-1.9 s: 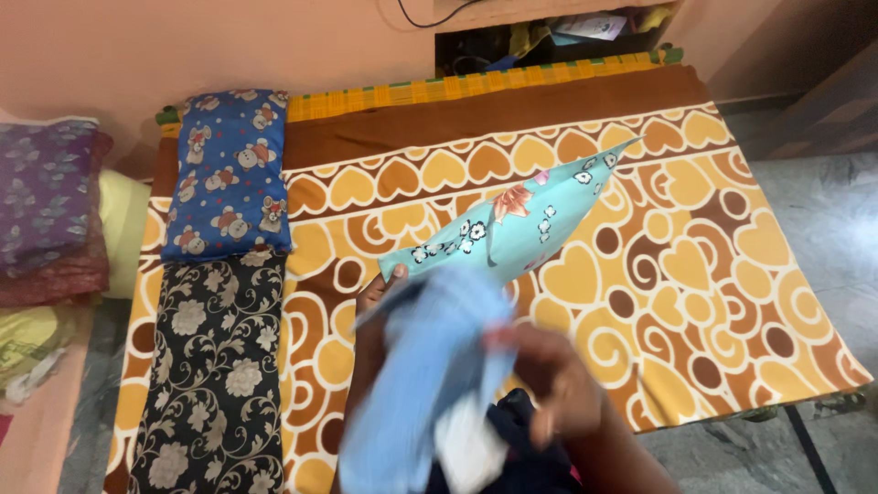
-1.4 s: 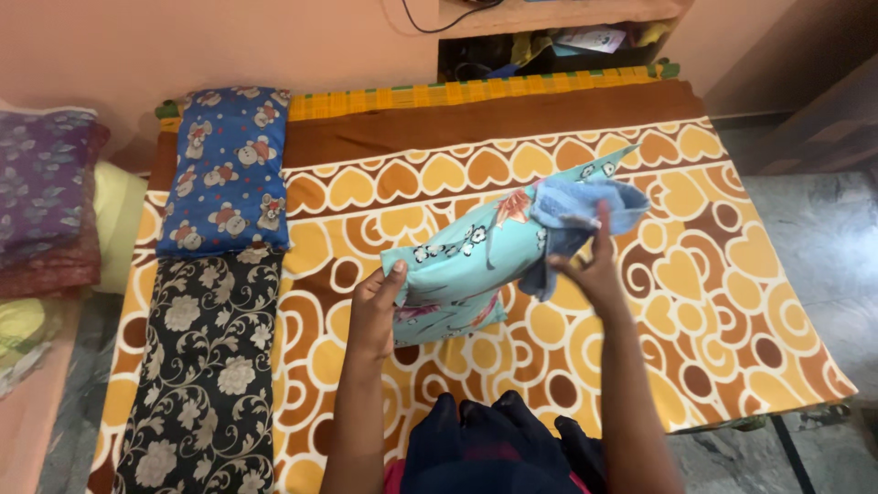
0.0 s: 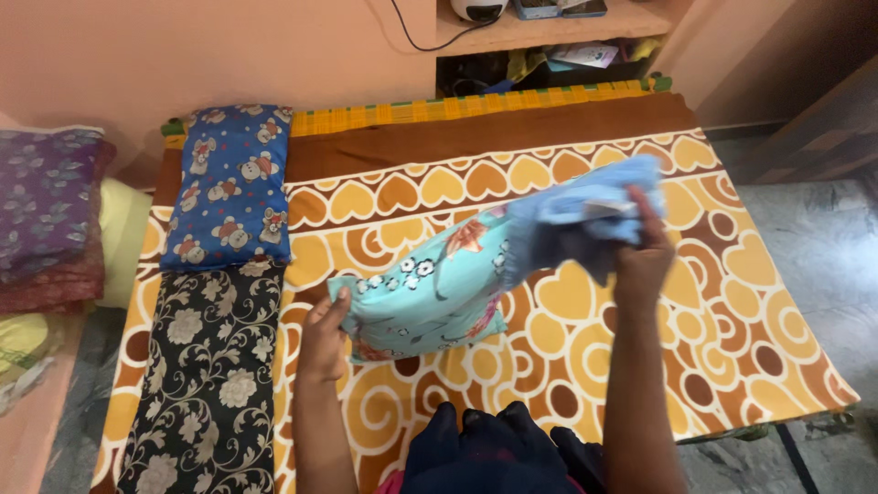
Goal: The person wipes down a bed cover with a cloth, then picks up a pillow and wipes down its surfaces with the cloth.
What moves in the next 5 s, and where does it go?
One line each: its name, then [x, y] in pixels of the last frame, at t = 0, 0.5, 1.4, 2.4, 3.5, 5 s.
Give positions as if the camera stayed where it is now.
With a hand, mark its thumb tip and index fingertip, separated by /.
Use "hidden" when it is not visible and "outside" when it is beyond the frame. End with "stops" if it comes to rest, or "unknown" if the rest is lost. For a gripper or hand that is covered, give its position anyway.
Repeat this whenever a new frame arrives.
turquoise floral pillow: [446, 281] [437, 275] [400, 286] [320, 285] [443, 308] [405, 338]
light blue cloth with white tag: [583, 220] [561, 243] [677, 239] [451, 286] [550, 257] [428, 353]
left hand: [343, 292]/[357, 293] [311, 293]/[324, 293] [210, 322]/[225, 313] [447, 307]/[434, 228] [334, 282]/[343, 280] [266, 356]/[271, 353]
right hand: [612, 239]/[631, 192] [592, 252]/[578, 235] [650, 242]/[662, 220] [450, 301]/[459, 292] [554, 268]/[564, 242] [435, 349]/[415, 329]

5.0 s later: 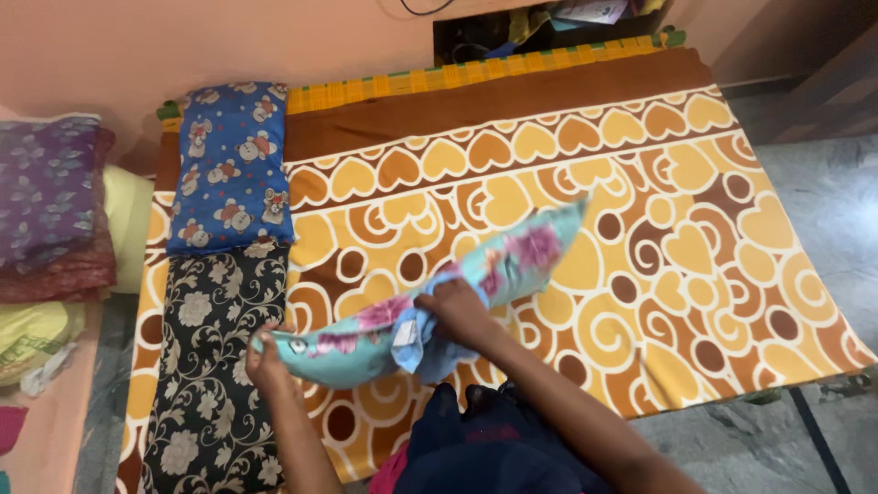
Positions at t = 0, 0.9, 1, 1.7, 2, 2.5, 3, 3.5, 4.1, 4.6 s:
turquoise floral pillow: [409, 313] [424, 302] [428, 296] [416, 302] [438, 282] [426, 295] [437, 308] [407, 376] [421, 355] [422, 309]
light blue cloth with white tag: [432, 329] [529, 260] [554, 254] [499, 274] [398, 342] [571, 257] [660, 278] [550, 288] [521, 255] [515, 282]
left hand: [268, 330]/[273, 327] [386, 319]/[372, 297] [383, 316]/[368, 294] [378, 312]/[362, 292] [376, 312]/[363, 292] [380, 313]/[363, 291] [464, 336]/[439, 282] [559, 338]/[544, 297] [544, 285]/[528, 253] [447, 260]/[453, 243]
right hand: [440, 325]/[419, 305] [566, 245]/[562, 221] [593, 243]/[592, 219] [485, 295]/[483, 269] [420, 358]/[384, 347] [609, 256]/[608, 229] [681, 283]/[687, 267] [565, 294]/[561, 279] [543, 274]/[537, 257] [514, 302]/[503, 280]

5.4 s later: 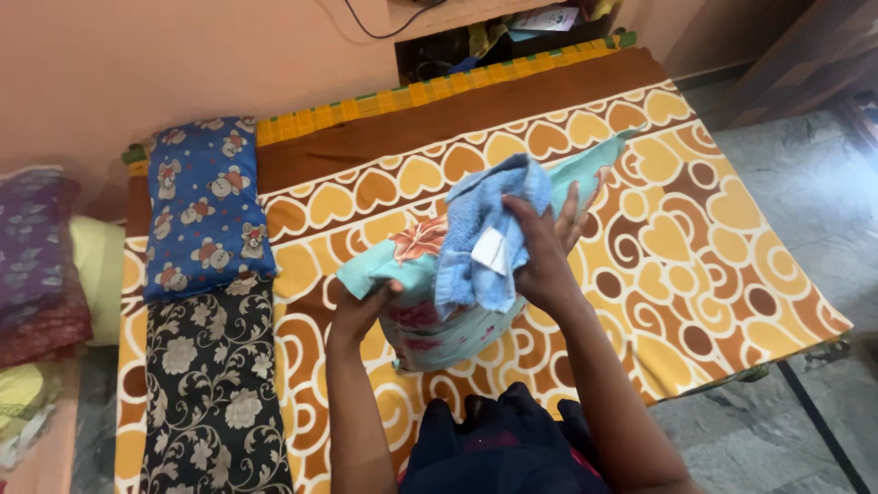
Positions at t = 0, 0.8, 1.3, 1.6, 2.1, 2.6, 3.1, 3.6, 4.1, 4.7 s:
turquoise floral pillow: [446, 288] [470, 266] [446, 277] [444, 273] [437, 268] [456, 259] [443, 262] [437, 265] [447, 259] [427, 269]
light blue cloth with white tag: [487, 233] [378, 337] [568, 210] [706, 217] [472, 283] [435, 322] [628, 187] [522, 243] [377, 416] [520, 209]
left hand: [397, 288]/[391, 267] [381, 281]/[380, 263] [339, 275]/[357, 264] [324, 283]/[328, 274] [341, 266]/[333, 252] [344, 265]/[345, 255] [335, 272]/[329, 257] [332, 267]/[326, 252] [334, 267]/[348, 259] [293, 276]/[326, 260]
right hand: [485, 267]/[501, 207] [420, 392]/[397, 380] [603, 223]/[611, 208] [715, 217]/[725, 210] [460, 321]/[462, 289] [452, 346]/[446, 312] [652, 194]/[654, 185] [508, 259]/[514, 235] [396, 426]/[386, 410] [533, 220]/[541, 202]

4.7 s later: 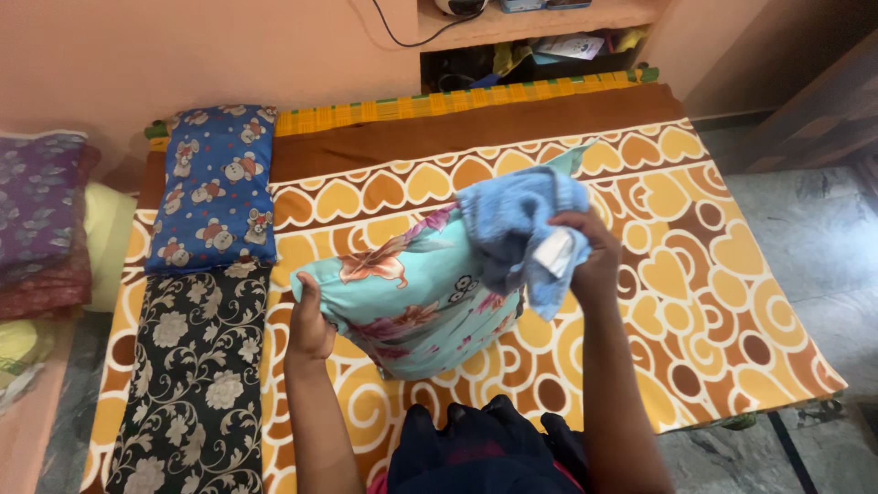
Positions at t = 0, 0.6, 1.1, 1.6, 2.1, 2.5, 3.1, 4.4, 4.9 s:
turquoise floral pillow: [432, 281] [432, 281] [408, 282] [400, 290] [385, 288] [386, 287] [396, 276] [415, 280] [363, 281]
light blue cloth with white tag: [528, 231] [576, 219] [525, 248] [498, 297] [519, 280] [605, 171] [503, 267] [532, 225] [507, 356]
left hand: [301, 276]/[335, 264] [293, 284]/[314, 272] [262, 314]/[281, 300] [239, 333]/[251, 318] [225, 332]/[239, 319] [223, 329]/[238, 317] [258, 300]/[225, 278] [492, 195]/[479, 190] [350, 205]/[339, 218]
right hand: [540, 242]/[549, 226] [593, 221]/[594, 210] [537, 234]/[531, 226] [514, 277]/[509, 280] [533, 265]/[527, 261] [602, 189]/[604, 167] [505, 262]/[498, 251] [522, 255]/[526, 242] [515, 354]/[510, 348]

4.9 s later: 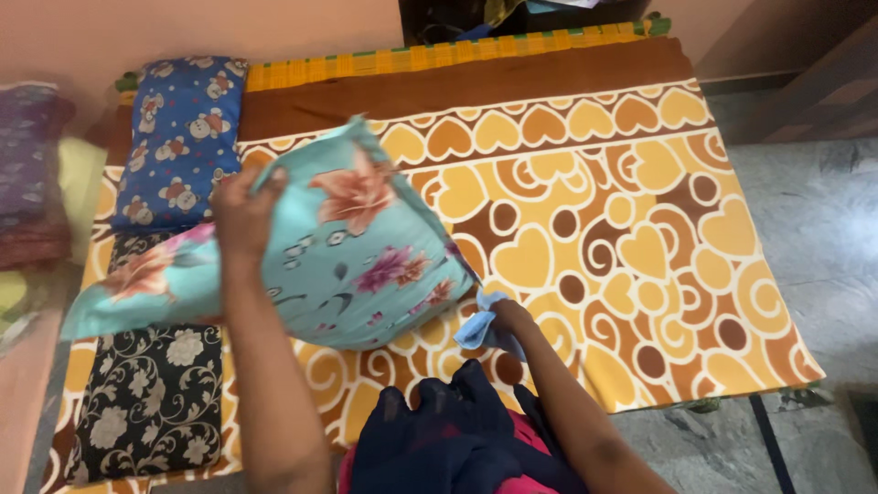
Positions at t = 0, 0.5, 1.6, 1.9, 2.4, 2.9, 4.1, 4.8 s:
turquoise floral pillow: [302, 254] [242, 286] [254, 289] [264, 290] [272, 286] [277, 284] [278, 291] [278, 293]
light blue cloth with white tag: [483, 322] [450, 281] [408, 279] [470, 295] [370, 250] [408, 254] [440, 253] [483, 318]
left hand: [283, 173]/[275, 185] [179, 242]/[187, 235] [212, 225]/[224, 225] [211, 236]/[223, 239] [231, 228]/[241, 234] [241, 232]/[249, 221] [240, 238]/[246, 249] [240, 242]/[248, 247]
right hand: [490, 322]/[487, 314] [458, 282]/[441, 273] [451, 276]/[426, 267] [485, 294]/[482, 281] [404, 253]/[366, 232] [440, 266]/[425, 253] [457, 256]/[436, 240] [485, 322]/[491, 314]

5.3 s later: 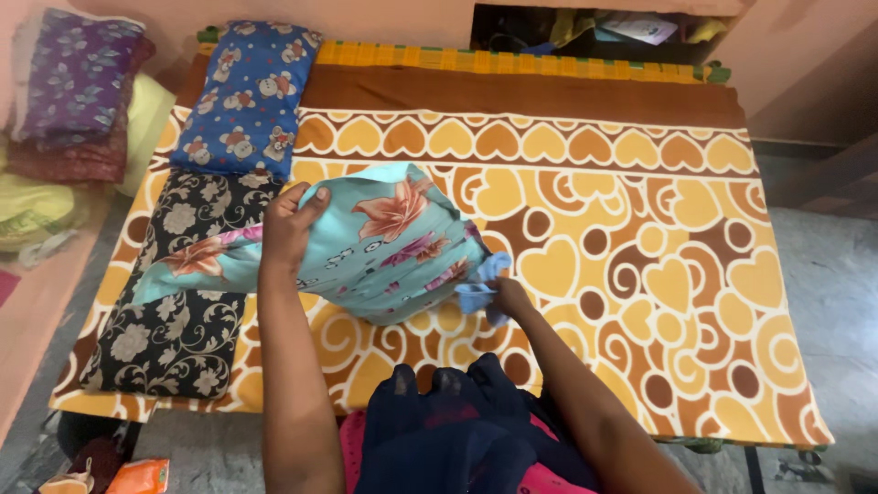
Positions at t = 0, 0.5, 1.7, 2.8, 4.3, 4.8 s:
turquoise floral pillow: [336, 247] [342, 240] [355, 242] [330, 224] [326, 212] [326, 213]
light blue cloth with white tag: [483, 288] [429, 206] [482, 322] [393, 206] [460, 329] [407, 250]
left hand: [326, 189]/[325, 206] [329, 178]/[329, 195] [364, 182]/[364, 199] [348, 196]/[341, 156] [332, 189]/[317, 170] [335, 188]/[320, 170]
right hand: [487, 301]/[482, 281] [445, 230]/[445, 207] [498, 315]/[479, 301] [418, 233]/[405, 206] [468, 317]/[471, 303] [419, 253]/[420, 239]

